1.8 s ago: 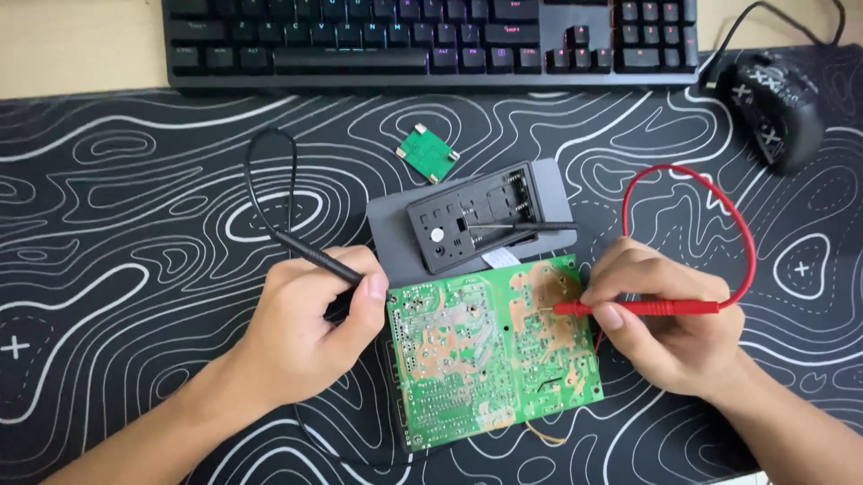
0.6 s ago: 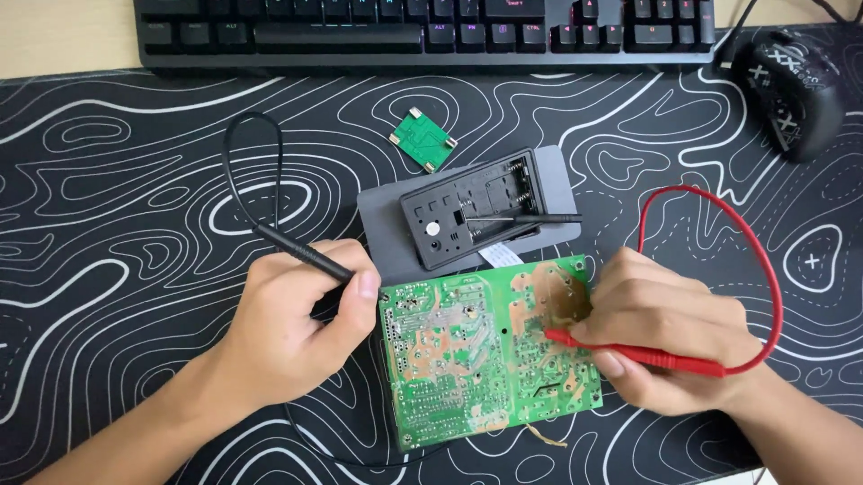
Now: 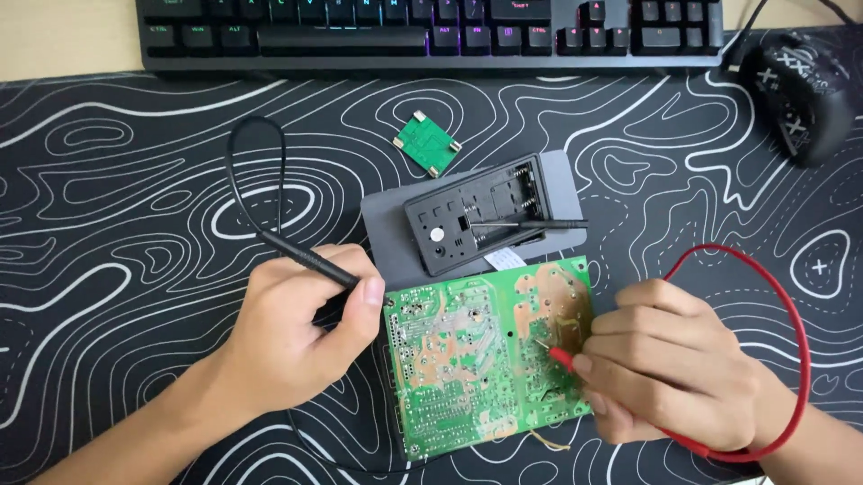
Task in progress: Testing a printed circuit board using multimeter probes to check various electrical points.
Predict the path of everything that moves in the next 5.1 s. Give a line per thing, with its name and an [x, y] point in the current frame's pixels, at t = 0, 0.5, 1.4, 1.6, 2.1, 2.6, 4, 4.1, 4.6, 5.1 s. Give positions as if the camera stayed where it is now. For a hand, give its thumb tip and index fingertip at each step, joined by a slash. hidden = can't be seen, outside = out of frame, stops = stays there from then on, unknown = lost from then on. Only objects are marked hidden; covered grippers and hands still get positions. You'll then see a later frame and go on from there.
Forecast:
red multimeter probe: [627, 401] [637, 398] [639, 401] [645, 407] [655, 413] [666, 411] [680, 360] [687, 350] [675, 370] [674, 355]
right hand: [592, 366]/[579, 360] [599, 372]/[591, 364] [606, 371]/[596, 370] [609, 372]/[597, 376] [618, 373]/[599, 379] [625, 367]/[609, 381] [640, 337]/[623, 341] [649, 326]/[635, 333] [635, 347]/[617, 352] [638, 333]/[620, 335]

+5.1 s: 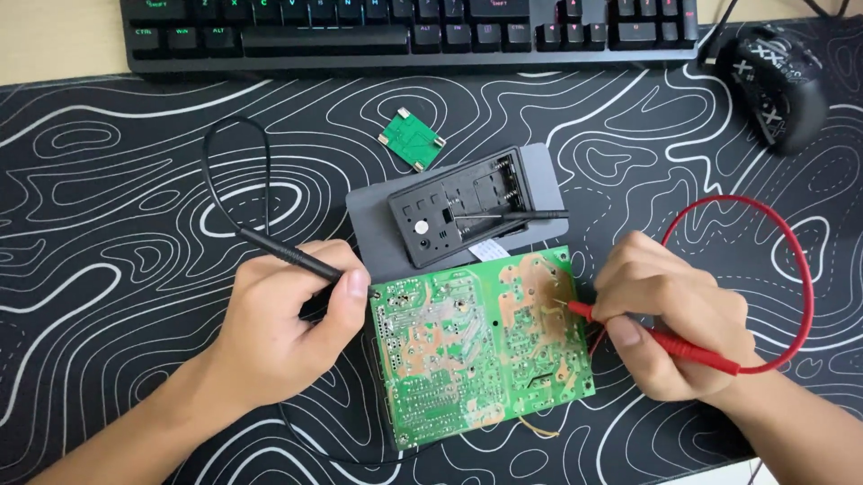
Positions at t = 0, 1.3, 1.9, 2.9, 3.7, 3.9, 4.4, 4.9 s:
red multimeter probe: [653, 337] [636, 357] [627, 345] [606, 322] [614, 318] [616, 319] [620, 324] [616, 350]
right hand: [618, 316]/[602, 319] [601, 340]/[583, 343] [596, 332]/[581, 332] [576, 309]/[566, 300] [586, 301]/[576, 295] [588, 307]/[577, 299] [594, 308]/[582, 318] [588, 338]/[571, 334]

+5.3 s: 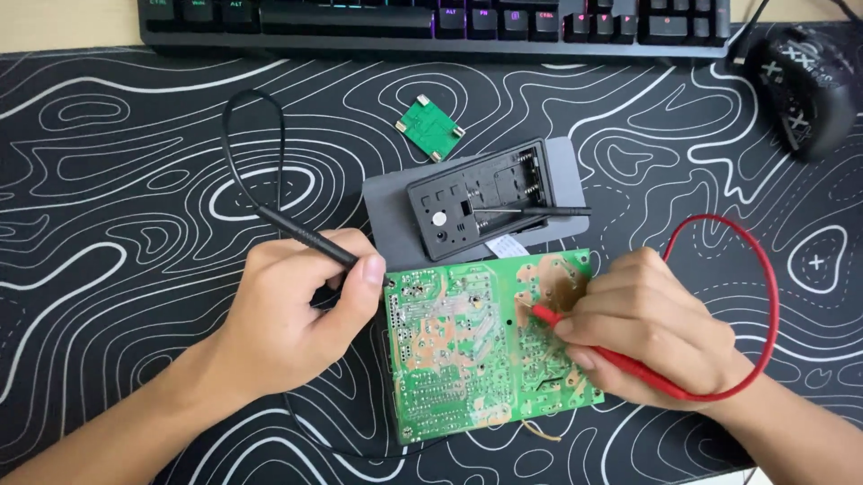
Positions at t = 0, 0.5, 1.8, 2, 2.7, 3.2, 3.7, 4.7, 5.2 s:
red multimeter probe: [610, 353] [611, 332] [636, 357] [666, 339] [659, 329] [617, 327] [563, 346] [546, 375] [547, 343]
right hand: [576, 344]/[564, 329] [586, 327]/[573, 309] [613, 359]/[587, 334] [642, 327]/[621, 318] [638, 320]/[611, 300] [580, 331]/[570, 305] [567, 368]/[530, 316] [526, 387]/[491, 353] [529, 342]/[502, 324]

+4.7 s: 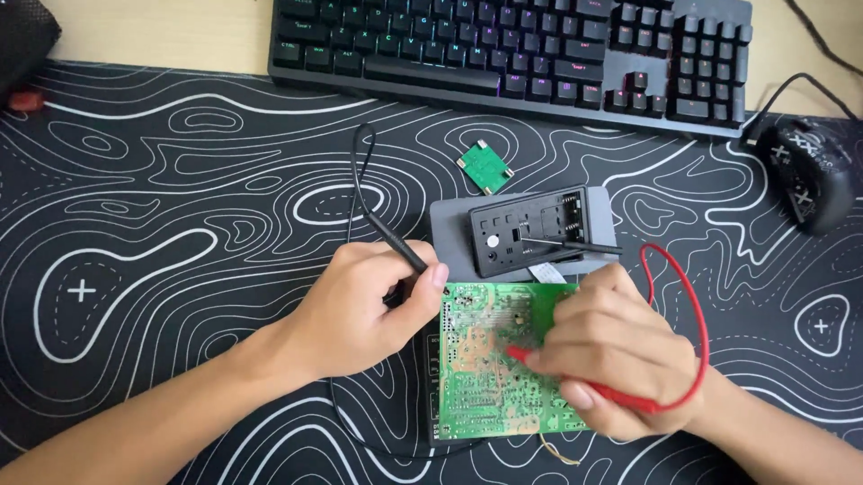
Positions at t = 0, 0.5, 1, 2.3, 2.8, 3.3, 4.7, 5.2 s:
red multimeter probe: [583, 381] [584, 355] [586, 362] [580, 351] [575, 354] [581, 350] [593, 347] [596, 348]
right hand: [566, 387]/[532, 360] [568, 352]/[542, 336] [574, 362]/[545, 341] [566, 355]/[538, 332] [563, 358]/[536, 332] [567, 353]/[541, 331] [578, 343]/[552, 328] [580, 345]/[553, 327]

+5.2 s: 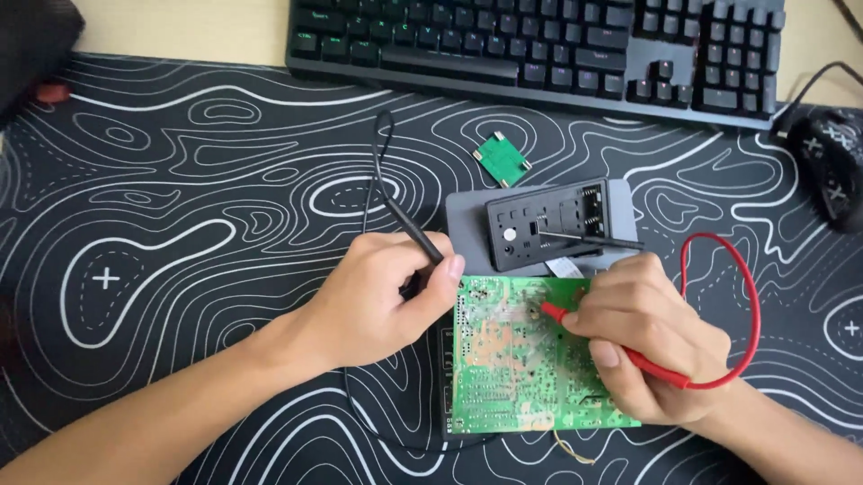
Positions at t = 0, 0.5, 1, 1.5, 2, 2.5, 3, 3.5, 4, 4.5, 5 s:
red multimeter probe: [615, 346] [604, 351] [598, 359] [599, 343] [600, 335] [595, 333] [595, 339] [584, 339] [578, 343] [578, 339] [581, 334]
right hand: [599, 343]/[571, 324] [589, 352]/[560, 332] [583, 357]/[554, 339] [584, 343]/[557, 322] [589, 333]/[562, 313] [583, 332]/[557, 312] [582, 341]/[558, 320] [571, 340]/[546, 314] [564, 345]/[539, 321] [565, 339]/[539, 315] [568, 335]/[542, 310]

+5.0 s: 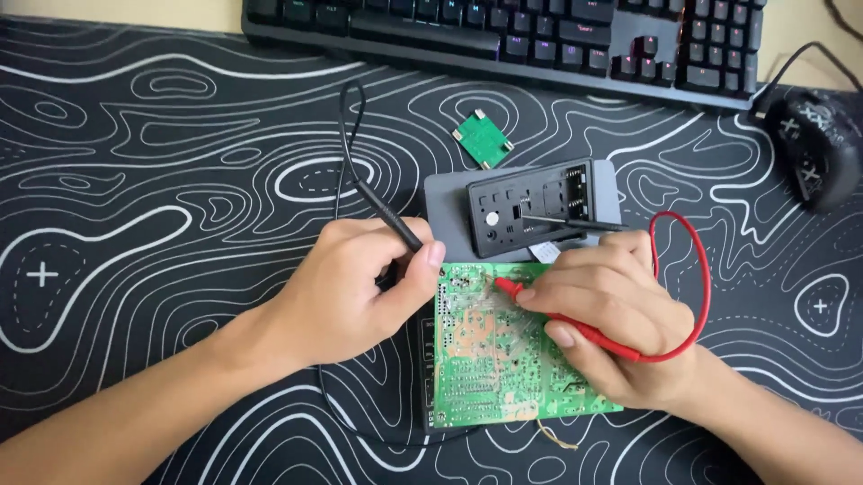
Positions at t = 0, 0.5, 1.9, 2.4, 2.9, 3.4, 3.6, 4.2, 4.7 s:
red multimeter probe: [568, 321] [568, 323] [552, 336] [556, 329] [549, 330] stops
right hand: [554, 323]/[527, 298] [553, 324]/[529, 302] [549, 346]/[505, 314] [545, 335]/[509, 296] [540, 336]/[499, 296] stops

